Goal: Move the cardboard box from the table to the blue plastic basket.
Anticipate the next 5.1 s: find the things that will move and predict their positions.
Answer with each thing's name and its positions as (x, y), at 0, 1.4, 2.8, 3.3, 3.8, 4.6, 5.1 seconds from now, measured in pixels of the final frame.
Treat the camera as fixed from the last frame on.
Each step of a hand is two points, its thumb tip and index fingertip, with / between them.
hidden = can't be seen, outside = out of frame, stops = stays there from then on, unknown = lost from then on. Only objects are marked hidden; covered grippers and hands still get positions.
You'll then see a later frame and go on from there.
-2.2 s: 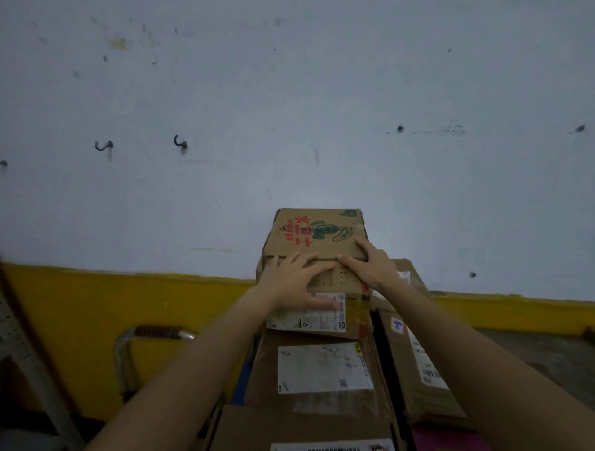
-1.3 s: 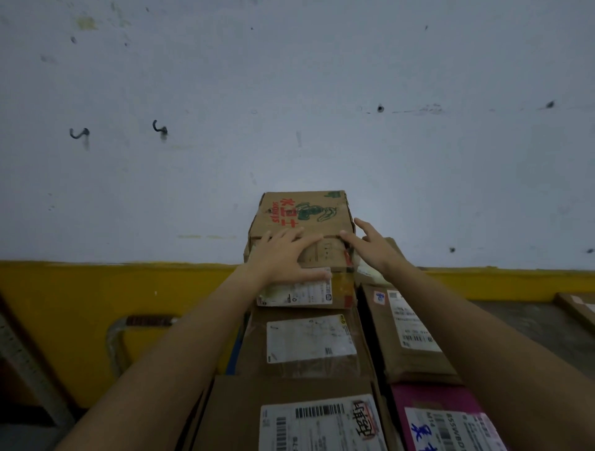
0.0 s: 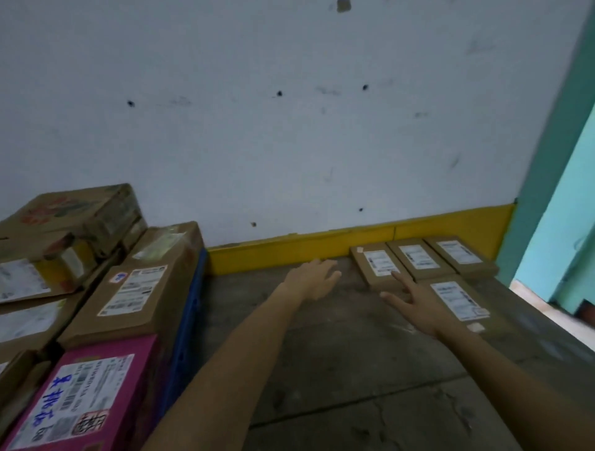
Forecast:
flat brown cardboard box with white label: (460, 305) (465, 306) (324, 254) (179, 225) (161, 233) stops
left hand: (339, 272)/(334, 261) (440, 293)/(426, 279) (311, 256)/(287, 245) (176, 228)/(164, 221) (162, 236)/(152, 230) (215, 223)/(207, 224) (352, 263)/(342, 256)
right hand: (378, 293)/(390, 269) (481, 322)/(486, 304) (339, 259)/(335, 241) (199, 228)/(207, 217) (169, 243)/(175, 233) (250, 246)/(261, 235) (389, 268)/(393, 260)

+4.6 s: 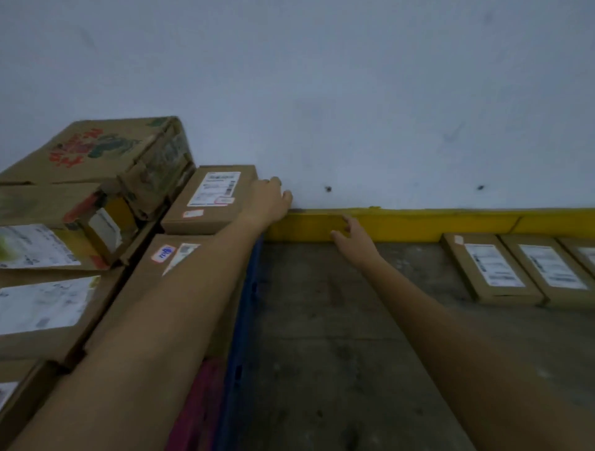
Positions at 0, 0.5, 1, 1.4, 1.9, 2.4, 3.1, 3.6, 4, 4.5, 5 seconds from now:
flat brown cardboard box with white label and corner sticker: (491, 268) (491, 268) (491, 268) (483, 267) (463, 276) (462, 274) (403, 228) (229, 243) (183, 252) (190, 266) (188, 254)
left hand: (286, 188)/(275, 186) (469, 270)/(448, 255) (466, 264)/(448, 249) (466, 248)/(452, 234) (455, 252)/(440, 239) (467, 266)/(454, 253) (406, 220)/(390, 203) (214, 240)/(209, 216) (153, 251)/(160, 227) (168, 261)/(173, 245) (239, 229)/(238, 207)
right hand: (330, 228)/(343, 212) (529, 290)/(532, 276) (515, 289)/(531, 283) (508, 294)/(523, 281) (494, 295)/(502, 275) (481, 284)/(487, 265) (426, 243)/(433, 218) (228, 274)/(259, 230) (149, 288)/(199, 246) (167, 290)/(207, 257) (295, 275)/(321, 248)

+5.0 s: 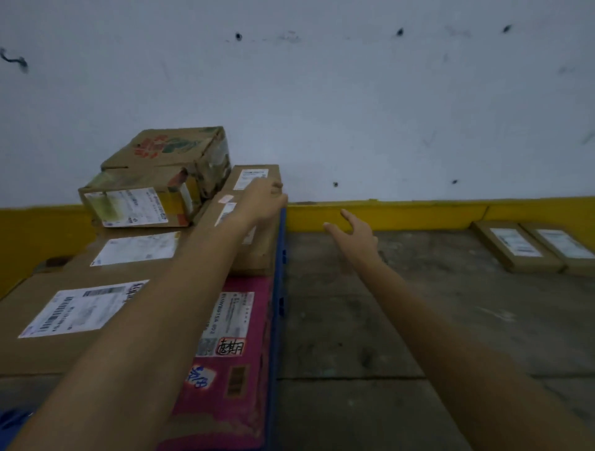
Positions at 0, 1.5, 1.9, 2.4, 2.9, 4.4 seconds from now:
flat brown cardboard box with white label: (515, 245) (514, 245) (498, 251) (491, 250) (457, 223) (237, 378)
left hand: (285, 193)/(281, 182) (498, 245)/(488, 233) (484, 240)/(472, 230) (488, 245)/(472, 234) (441, 212)/(425, 198) (213, 349)/(198, 320)
right hand: (326, 219)/(341, 207) (520, 258)/(527, 249) (507, 265)/(512, 253) (504, 262)/(511, 251) (477, 237)/(476, 223) (256, 427)/(271, 373)

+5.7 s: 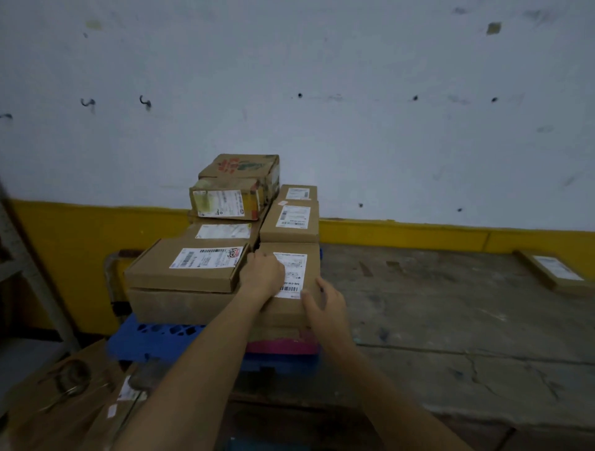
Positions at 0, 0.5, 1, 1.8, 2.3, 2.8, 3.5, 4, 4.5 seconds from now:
flat brown cardboard box with white label: (557, 271) (557, 271) (557, 271) (557, 271) (560, 271) (558, 263) (526, 202) (344, 202) (208, 203)
left hand: (278, 258)/(269, 257) (372, 241)/(358, 243) (542, 263)/(517, 253) (538, 261)/(529, 252) (548, 263)/(536, 252) (540, 257)/(522, 244) (505, 198)/(471, 180) (321, 203)/(292, 190) (173, 203)/(165, 192)
right hand: (303, 286)/(317, 271) (410, 282)/(418, 265) outside (576, 283)/(586, 279) (564, 281)/(580, 280) (573, 269)/(585, 265) (554, 211)/(559, 189) (370, 206)/(374, 180) (225, 210)/(241, 191)

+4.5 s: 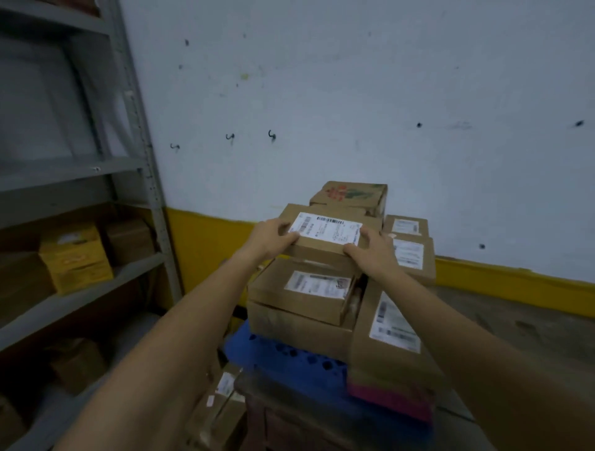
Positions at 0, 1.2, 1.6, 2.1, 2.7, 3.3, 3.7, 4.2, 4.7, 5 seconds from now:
flat brown cardboard box with white label: (327, 233) (320, 248) stops
left hand: (297, 231)/(289, 219) (304, 245)/(298, 242) (306, 246)/(300, 242) (324, 251)/(322, 235) (341, 264)/(351, 250) (342, 311)/(357, 290) (341, 319)/(357, 291) (316, 268)/(320, 249) (324, 278)/(326, 253) (303, 246)/(286, 237)
right hand: (343, 243)/(358, 225) (336, 250)/(342, 256) (338, 250)/(348, 250) (344, 244)/(357, 242) (350, 254)/(357, 247) (348, 265)/(353, 249) (348, 268)/(352, 252) (393, 261)/(412, 250) (394, 263)/(415, 258) (411, 259)/(432, 259)

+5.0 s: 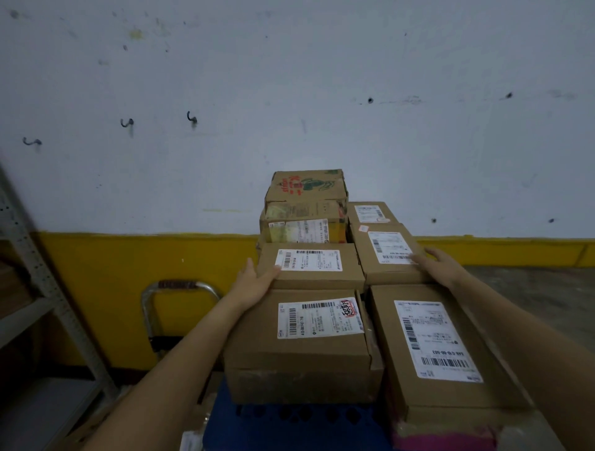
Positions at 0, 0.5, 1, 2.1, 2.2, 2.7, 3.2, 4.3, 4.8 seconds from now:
left hand: (280, 263)/(249, 252) (285, 268)/(266, 251) (352, 375)/(359, 313) (451, 411)/(451, 349) (445, 409)/(448, 348) (435, 415)/(438, 349) (347, 356)/(338, 301) (275, 367)/(258, 306) (279, 357)/(269, 313)
right hand: (407, 253)/(421, 247) (406, 253)/(417, 251) (398, 272)/(414, 249) (391, 270)/(402, 253) (392, 270)/(402, 252) (409, 276)/(425, 250) (425, 307)/(440, 269) (445, 322)/(450, 286) (434, 326)/(435, 295)

